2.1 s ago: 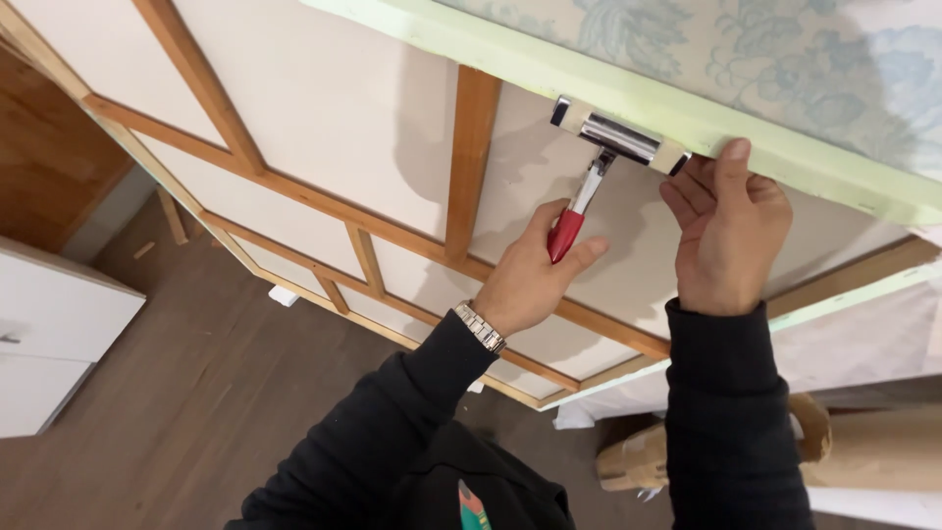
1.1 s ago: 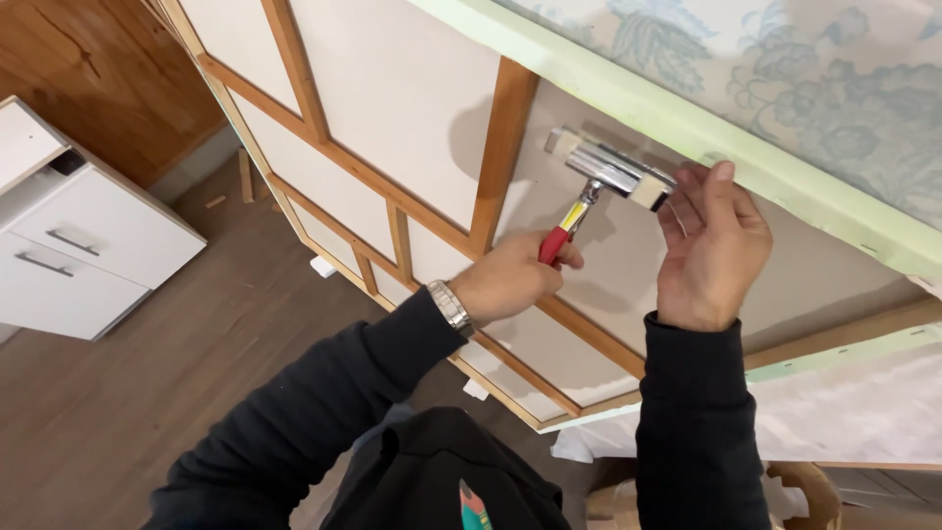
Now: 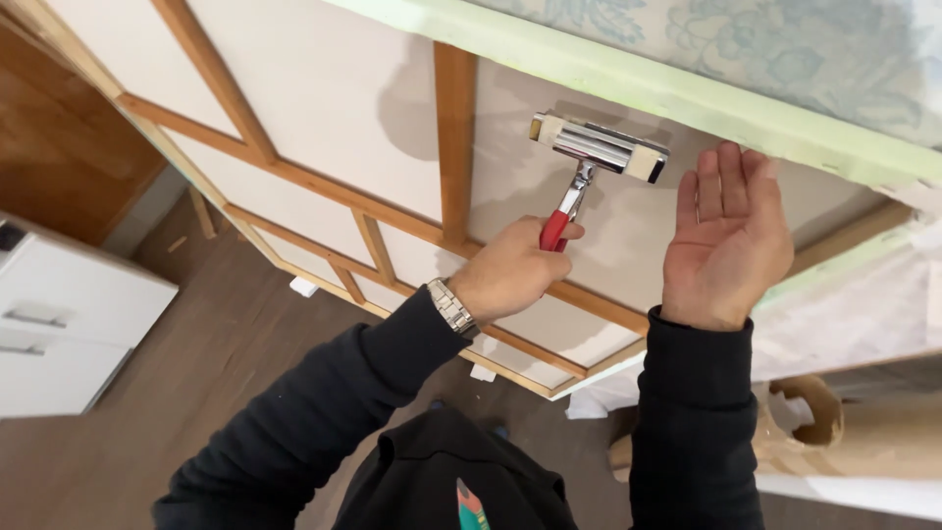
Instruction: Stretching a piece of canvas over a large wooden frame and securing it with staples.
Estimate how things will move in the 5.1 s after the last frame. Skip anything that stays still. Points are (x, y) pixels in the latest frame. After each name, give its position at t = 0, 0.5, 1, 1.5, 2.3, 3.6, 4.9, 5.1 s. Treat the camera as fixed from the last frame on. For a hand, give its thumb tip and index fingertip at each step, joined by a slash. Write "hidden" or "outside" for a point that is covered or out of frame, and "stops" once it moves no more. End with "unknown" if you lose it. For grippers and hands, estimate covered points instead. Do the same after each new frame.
red-handled canvas pliers: (581, 180) (628, 187) (656, 187) (662, 181) (665, 172) (635, 172) (619, 163) (622, 160)
large wooden frame with canvas: (449, 236) (451, 247) (480, 268) (495, 261) (500, 259) (479, 264) (486, 255) (486, 252)
left hand: (562, 262)/(577, 236) (613, 270)/(621, 236) (662, 271)/(657, 228) (651, 267)/(654, 230) (664, 254)/(654, 241) (629, 243)/(622, 242) (617, 235)/(611, 244) (619, 228)/(602, 246)
right hand: (777, 173)/(751, 157) (792, 165)/(771, 174) (796, 160)/(775, 166) (795, 162)/(783, 164) (795, 160)/(780, 159) (773, 153)/(744, 152) (772, 153)/(758, 158) (768, 153)/(749, 156)

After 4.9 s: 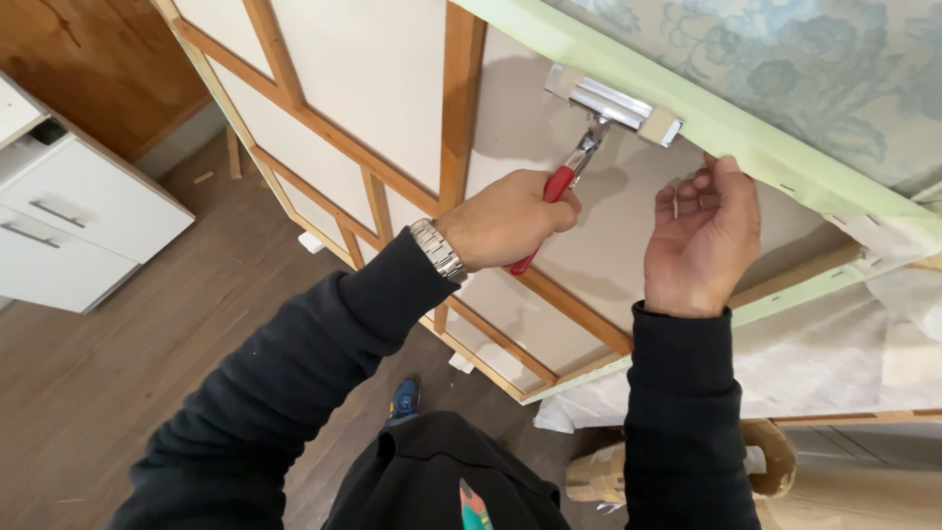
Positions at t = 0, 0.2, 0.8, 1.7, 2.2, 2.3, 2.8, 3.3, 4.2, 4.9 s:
red-handled canvas pliers: (587, 144) (589, 141) (590, 136) (575, 153) (598, 154) (594, 153) (599, 150) (604, 141) (519, 219) (534, 295)
left hand: (570, 212)/(568, 224) (574, 206)/(558, 224) (571, 212)/(555, 217) (552, 232)/(562, 222) (576, 227)/(551, 245) (565, 227)/(555, 241) (577, 221)/(567, 237) (596, 202)/(579, 213) (497, 280)/(516, 253) (502, 321)/(530, 295)
right hand: (736, 164)/(723, 167) (732, 163)/(715, 163) (735, 162)/(715, 162) (730, 169)/(710, 176) (731, 170)/(712, 175) (731, 170)/(712, 173) (731, 169)/(713, 172) (733, 165)/(715, 168) (701, 208)/(685, 209) (494, 298)/(489, 285)

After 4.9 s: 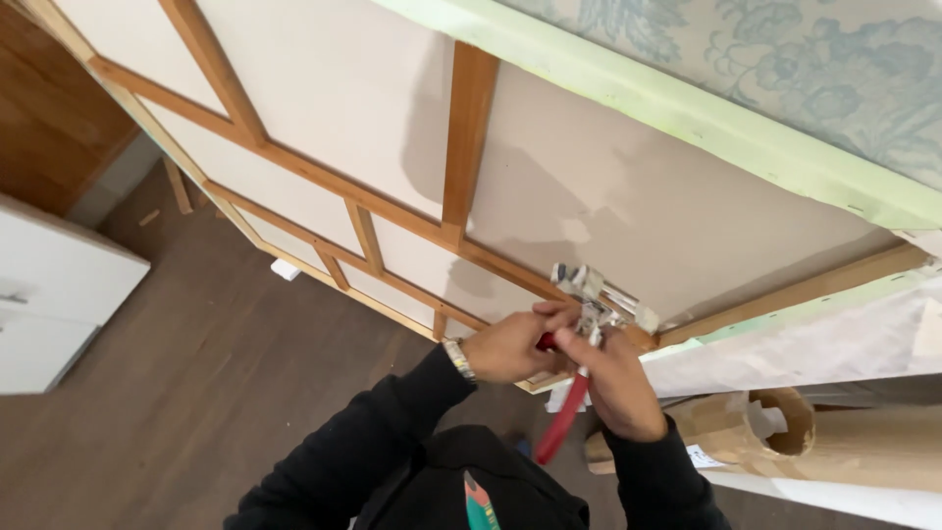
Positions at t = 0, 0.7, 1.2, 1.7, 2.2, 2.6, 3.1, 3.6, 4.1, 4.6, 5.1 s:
red-handled canvas pliers: (592, 327) (610, 318) (624, 258) (632, 221) (650, 214) (656, 220) (653, 218) (651, 212) (674, 214) (664, 213) (663, 211)
large wooden frame with canvas: (450, 238) (450, 238) (442, 227) (447, 218) (449, 219) (450, 225) (449, 225) (451, 226) (459, 224) stops
left hand: (558, 355)/(576, 320) (574, 381)/(597, 303) (596, 98)/(621, 85) (586, 94)/(600, 81) (586, 92)/(598, 79) (592, 99)/(593, 82) (583, 93)/(593, 77) (580, 92)/(594, 75) (590, 91)/(598, 79) (588, 93)/(597, 77) (600, 91)/(598, 78)
right hand: (560, 343)/(547, 326) (554, 330)/(573, 306) (581, 275)/(599, 251) (583, 239)/(599, 210) (590, 232)/(605, 205) (605, 236)/(612, 218) (604, 231)/(606, 219) (611, 214)/(599, 205) (616, 245)/(617, 227) (599, 241)/(607, 231) (606, 234)/(607, 222)

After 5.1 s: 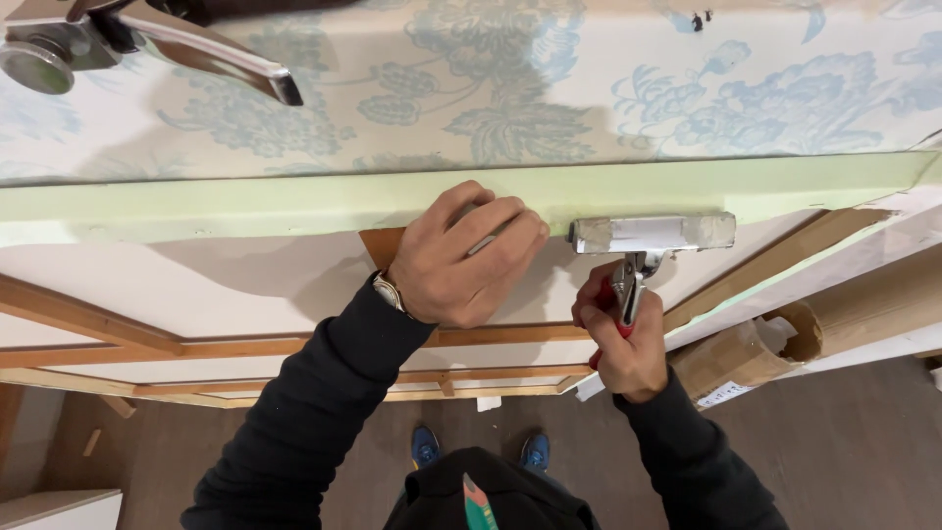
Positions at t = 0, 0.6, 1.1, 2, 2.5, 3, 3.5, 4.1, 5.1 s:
red-handled canvas pliers: (636, 266) (629, 265) (625, 263) (625, 254) (623, 245) (626, 255) (638, 282) (645, 317) (639, 311)
large wooden frame with canvas: (433, 334) (436, 337) (418, 348) (447, 383) (473, 393) (471, 397) (457, 401) (455, 430) (466, 446)
left hand: (539, 231)/(532, 224) (530, 255)/(533, 243) (620, 367)/(571, 265) (630, 325)/(594, 260) (639, 297)/(601, 258) (642, 302)/(621, 288) (643, 333)/(620, 306) (645, 369)/(624, 338) (640, 358)/(623, 320)
right hand: (595, 313)/(588, 299) (587, 303)/(584, 288) (578, 302)/(581, 278) (604, 347)/(596, 269) (605, 338)/(612, 277) (712, 347)/(704, 306) (677, 233)/(671, 188) (687, 280)/(685, 234) (696, 295)/(690, 245)

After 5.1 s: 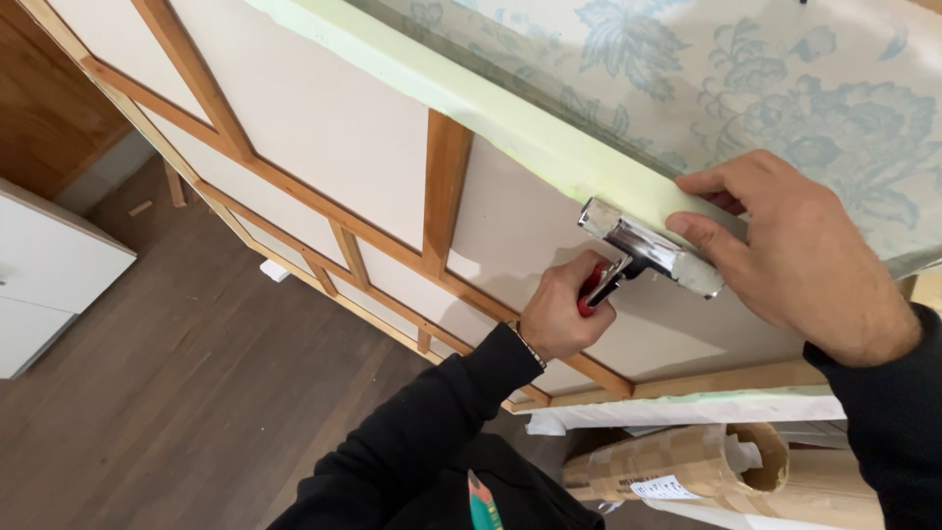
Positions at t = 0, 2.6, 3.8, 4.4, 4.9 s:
red-handled canvas pliers: (626, 266) (628, 250) (651, 241) (651, 231) (649, 251)
large wooden frame with canvas: (433, 271) (416, 246) (414, 249) stops
green pencil: (483, 503) (717, 392) outside stops
left hand: (604, 304)/(609, 269) (607, 284)/(605, 253) (620, 279)/(616, 255) (619, 271)/(611, 250) (615, 283)/(609, 259)
right hand: (676, 224)/(695, 190) (676, 251)/(690, 175) unknown

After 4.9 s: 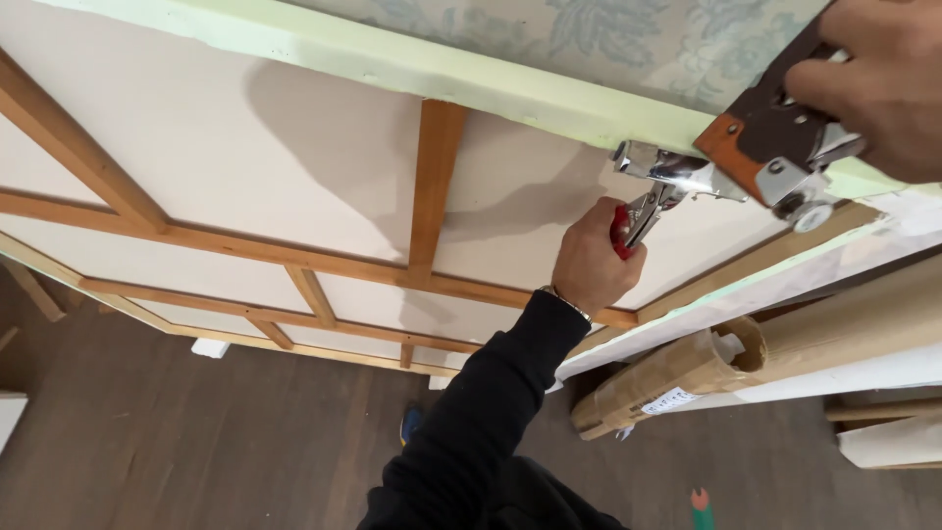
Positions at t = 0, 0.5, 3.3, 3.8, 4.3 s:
red-handled canvas pliers: (661, 197) (670, 198) (703, 319) (683, 311) (672, 286)
metal staple gun: (787, 125) (755, 122) hidden hidden hidden
large wooden frame with canvas: (418, 278) (422, 304) (388, 385) (394, 372) (396, 352)
left hand: (637, 237)/(623, 216) (645, 253)/(628, 237) (669, 400)/(640, 382) (651, 392)/(626, 364) (643, 373)/(620, 339)
right hand: (812, 134)/(796, 84) (805, 81)/(783, 70) unknown

